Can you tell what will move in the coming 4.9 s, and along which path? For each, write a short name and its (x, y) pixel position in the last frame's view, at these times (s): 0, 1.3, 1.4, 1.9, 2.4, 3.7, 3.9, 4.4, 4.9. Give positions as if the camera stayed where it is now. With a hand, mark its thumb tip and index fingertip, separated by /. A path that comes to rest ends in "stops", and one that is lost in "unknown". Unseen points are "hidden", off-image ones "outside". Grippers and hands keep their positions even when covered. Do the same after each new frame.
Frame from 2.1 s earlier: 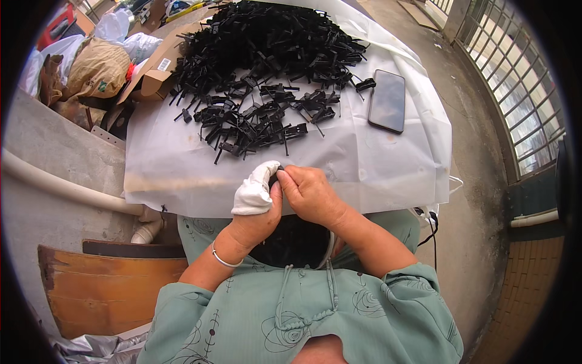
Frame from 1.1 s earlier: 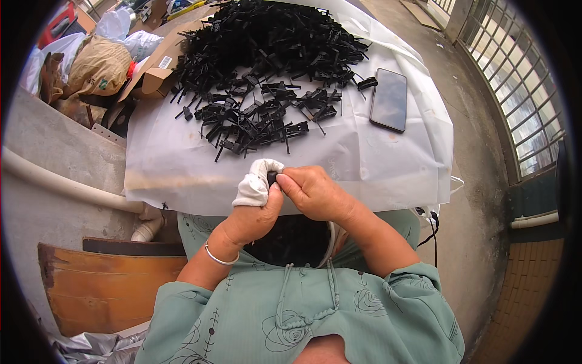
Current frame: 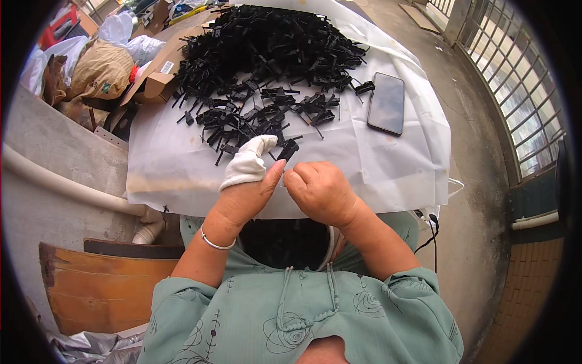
black plastic part: (288, 150) (262, 162) (259, 163) (268, 174) (265, 181) hidden hidden hidden hidden
black plastic part: hidden (278, 138) (278, 138) (278, 138) (278, 138) (281, 181) (277, 168) (277, 173) (258, 165)
left hand: (281, 161)/(273, 140) (268, 168)/(267, 152) (261, 164)/(262, 147) (273, 182)/(278, 166) (268, 191)/(273, 177) (283, 181)/(286, 165) (281, 180)/(282, 164) (277, 180)/(278, 160) (262, 169)/(261, 152)
right hand: (294, 183)/(295, 182) (289, 173)/(291, 177) (288, 178)/(288, 175) (281, 180)/(287, 182) (271, 184)/(278, 197) (282, 169)/(293, 169) (285, 170)/(292, 175) (282, 173)/(284, 185) (289, 178)/(290, 179)

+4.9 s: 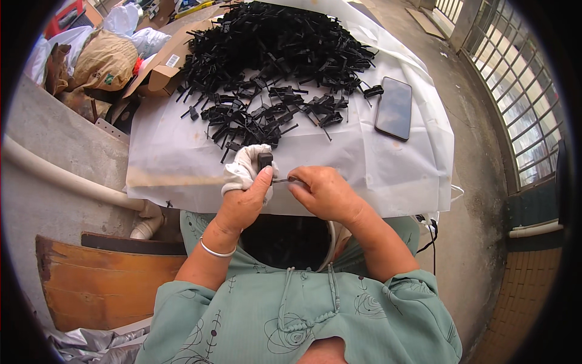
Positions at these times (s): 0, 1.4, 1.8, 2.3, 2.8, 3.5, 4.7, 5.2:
small metal trimming knife: (289, 180) (308, 154) (304, 159) (299, 165) (298, 171) (296, 178) (303, 177) (289, 171)
black plastic part: (331, 119) (313, 140) (296, 164) (290, 174) (284, 171) (276, 176) hidden hidden
left hand: (268, 169)/(268, 151) (287, 173)/(289, 160) (288, 172)/(291, 163) (288, 180)/(294, 165) (284, 176)/(284, 157) (277, 181)/(286, 164) (269, 127)/(254, 123) (280, 161)/(277, 146)
right hand: (294, 178)/(295, 179) (316, 162)/(321, 162) (298, 184)/(295, 177) (294, 169)/(302, 170) (289, 169)/(292, 182) (288, 182)/(292, 177) (289, 174)/(298, 179) (287, 175)/(290, 161)

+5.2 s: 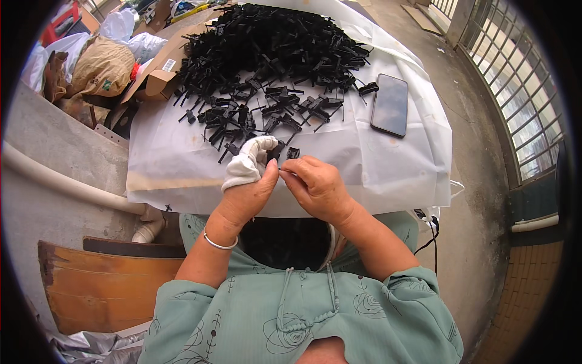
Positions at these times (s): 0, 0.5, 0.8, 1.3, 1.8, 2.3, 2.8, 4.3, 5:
small metal trimming knife: (285, 171) (285, 172) (285, 173) (286, 174) (291, 182) hidden hidden hidden (292, 182)
black plastic part: (274, 155) (283, 169) (278, 172) (266, 165) (268, 174) (269, 177) (265, 193) hidden hidden
black plastic part: (293, 154) (293, 154) (293, 154) (293, 154) (293, 154) (293, 154) (293, 154) (281, 180) (261, 169)
left hand: (275, 162)/(272, 147) (278, 179)/(278, 162) (284, 179)/(282, 161) (271, 170)/(264, 155) (265, 174)/(271, 153) (274, 185)/(280, 171) (269, 204)/(274, 189) (285, 189)/(285, 172) (263, 170)/(265, 150)
right hand: (283, 176)/(285, 162) (287, 175)/(295, 177) (286, 169)/(291, 182) (286, 178)/(289, 181) (288, 186)/(288, 179) (283, 181)/(291, 188) (273, 196)/(281, 211) (288, 179)/(295, 190) (289, 186)/(290, 179)

